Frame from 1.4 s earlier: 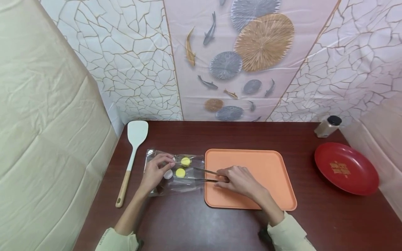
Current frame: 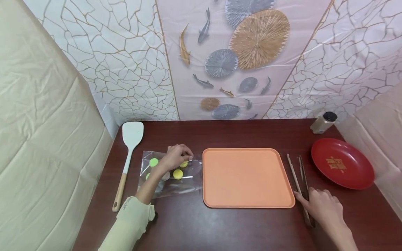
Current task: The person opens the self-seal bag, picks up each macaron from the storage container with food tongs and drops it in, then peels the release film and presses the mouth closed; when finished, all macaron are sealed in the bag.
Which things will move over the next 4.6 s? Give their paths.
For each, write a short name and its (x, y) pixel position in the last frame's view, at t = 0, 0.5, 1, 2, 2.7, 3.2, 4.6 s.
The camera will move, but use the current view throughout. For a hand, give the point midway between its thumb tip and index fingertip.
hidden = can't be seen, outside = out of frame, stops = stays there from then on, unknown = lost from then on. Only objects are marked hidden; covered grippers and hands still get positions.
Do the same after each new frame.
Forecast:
yellow macaron: (178, 174) (178, 174) (178, 174) (178, 174) (182, 173) (190, 178) (190, 173)
left hand: (197, 157) (195, 156) (196, 156) (192, 152) (169, 148) (161, 152) (159, 152)
right hand: (306, 195) (305, 195) (216, 200) (190, 185) (203, 168) (202, 157) (205, 154)

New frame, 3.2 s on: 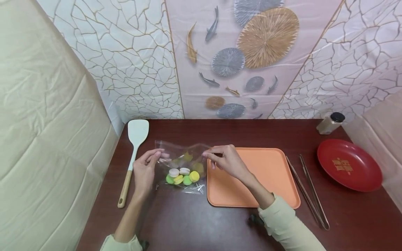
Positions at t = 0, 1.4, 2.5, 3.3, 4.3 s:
right hand: (207, 156) (210, 153) (163, 148) stops

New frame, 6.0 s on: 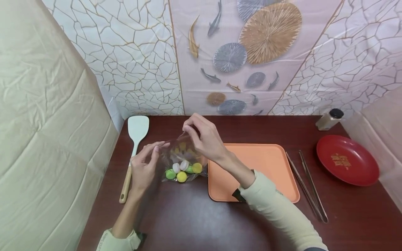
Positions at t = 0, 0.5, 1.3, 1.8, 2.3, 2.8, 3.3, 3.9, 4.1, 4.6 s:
thin release film strip: (178, 138) (200, 134) (229, 128) (243, 124) (269, 124) (268, 143) (314, 176) (315, 191) (309, 189) (303, 181)
right hand: (188, 128) (212, 123) (249, 111) (270, 102) (289, 97) (275, 128) (324, 163) (308, 171) (300, 158) (297, 148)

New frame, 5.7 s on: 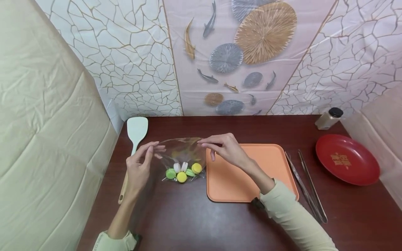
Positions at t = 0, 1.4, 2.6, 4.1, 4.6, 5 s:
clear self-seal bag: (182, 161) (179, 164) (180, 167) (179, 175) (176, 192) (178, 179)
yellow macaron: (197, 168) (195, 168) (195, 169) (192, 177) (190, 202) (189, 194)
left hand: (160, 145) (160, 150) (165, 151) (163, 165) (159, 177) (163, 155)
right hand: (205, 144) (211, 150) (185, 156) (210, 165) (209, 177) (206, 157)

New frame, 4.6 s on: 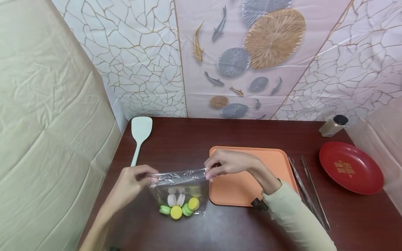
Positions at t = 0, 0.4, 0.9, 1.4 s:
clear self-seal bag: (180, 193) (181, 180) (182, 173) (181, 171)
yellow macaron: (193, 204) (192, 195) (193, 188) (192, 183)
left hand: (163, 177) (167, 156) (172, 150) (170, 149)
right hand: (214, 179) (210, 159) (209, 152) (209, 150)

